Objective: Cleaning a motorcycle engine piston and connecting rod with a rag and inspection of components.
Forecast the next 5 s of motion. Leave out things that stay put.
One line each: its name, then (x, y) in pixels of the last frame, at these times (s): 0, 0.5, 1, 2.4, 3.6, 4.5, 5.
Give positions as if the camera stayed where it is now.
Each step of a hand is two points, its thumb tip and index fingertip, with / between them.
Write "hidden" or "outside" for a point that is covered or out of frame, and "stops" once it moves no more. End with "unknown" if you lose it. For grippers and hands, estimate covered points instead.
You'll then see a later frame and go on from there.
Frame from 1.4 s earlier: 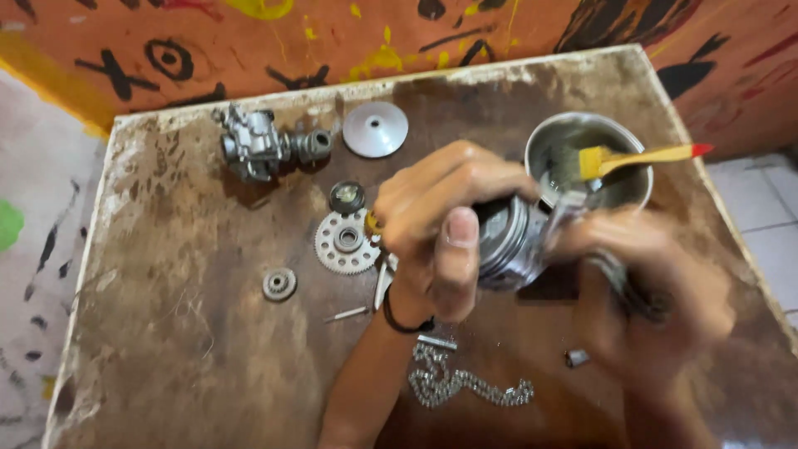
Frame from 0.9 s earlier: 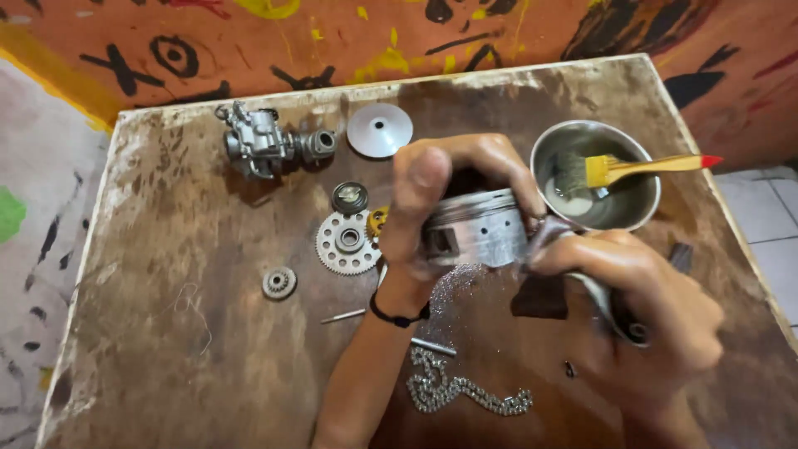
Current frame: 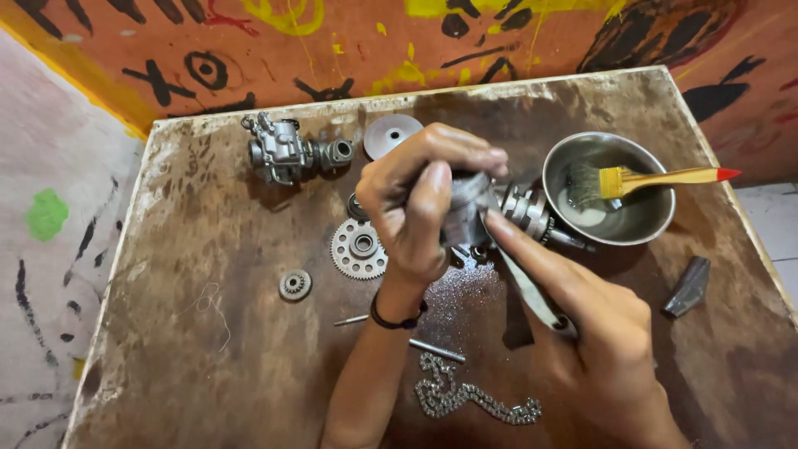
silver engine piston: (464, 210) (450, 223) (447, 214) (452, 217) (442, 216) (444, 223) (453, 166)
folded grey sandpaper rag: (534, 293) (516, 316) (502, 281) (486, 308) (517, 280) (553, 276) (536, 222)
left hand: (441, 170)/(488, 165) (426, 196)/(470, 181) (415, 189)/(458, 173) (426, 167)/(479, 180) (416, 176)/(469, 183) (410, 185)/(469, 189) (423, 105)/(469, 130)
right hand: (525, 260)/(515, 200) (484, 296)/(480, 238) (495, 271)/(496, 200) (475, 243)/(485, 209) (471, 257)/(477, 226) (509, 267)/(505, 230) (531, 214)/(512, 156)

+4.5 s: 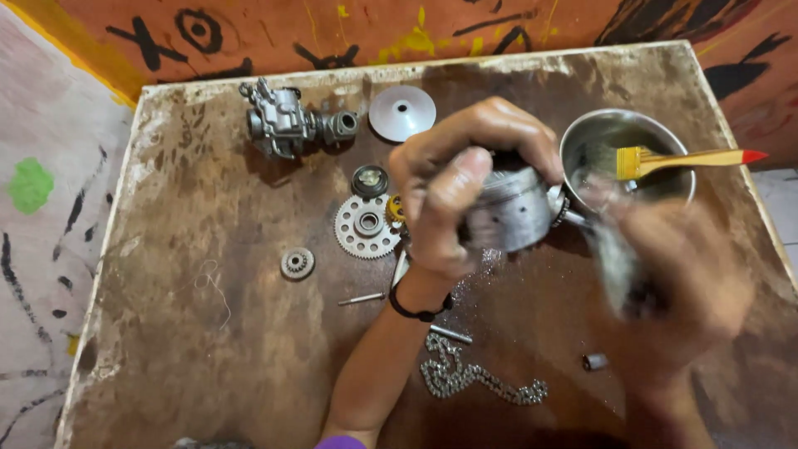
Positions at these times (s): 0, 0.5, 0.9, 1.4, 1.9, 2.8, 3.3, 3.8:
silver engine piston: (506, 208) (505, 144) (491, 128) (452, 118) (486, 136) (487, 124) (479, 135) (479, 135)
folded grey sandpaper rag: (618, 268) (597, 207) (495, 268) (613, 246) (588, 289) (603, 284) (731, 244) (630, 160)
left hand: (472, 164)/(532, 169) (472, 73)/(522, 102) (442, 105)/(487, 61) (407, 78)/(442, 70) (492, 150)/(492, 128) (473, 137)/(500, 101) (426, 161)/(418, 117) (395, 232)/(376, 203)
right hand: (562, 257)/(566, 216) (587, 198)/(579, 133) (531, 248)/(512, 184) (583, 249)/(592, 196) (572, 291)/(578, 276) (589, 288)/(592, 276) (701, 234)/(698, 223) (637, 176)/(639, 152)

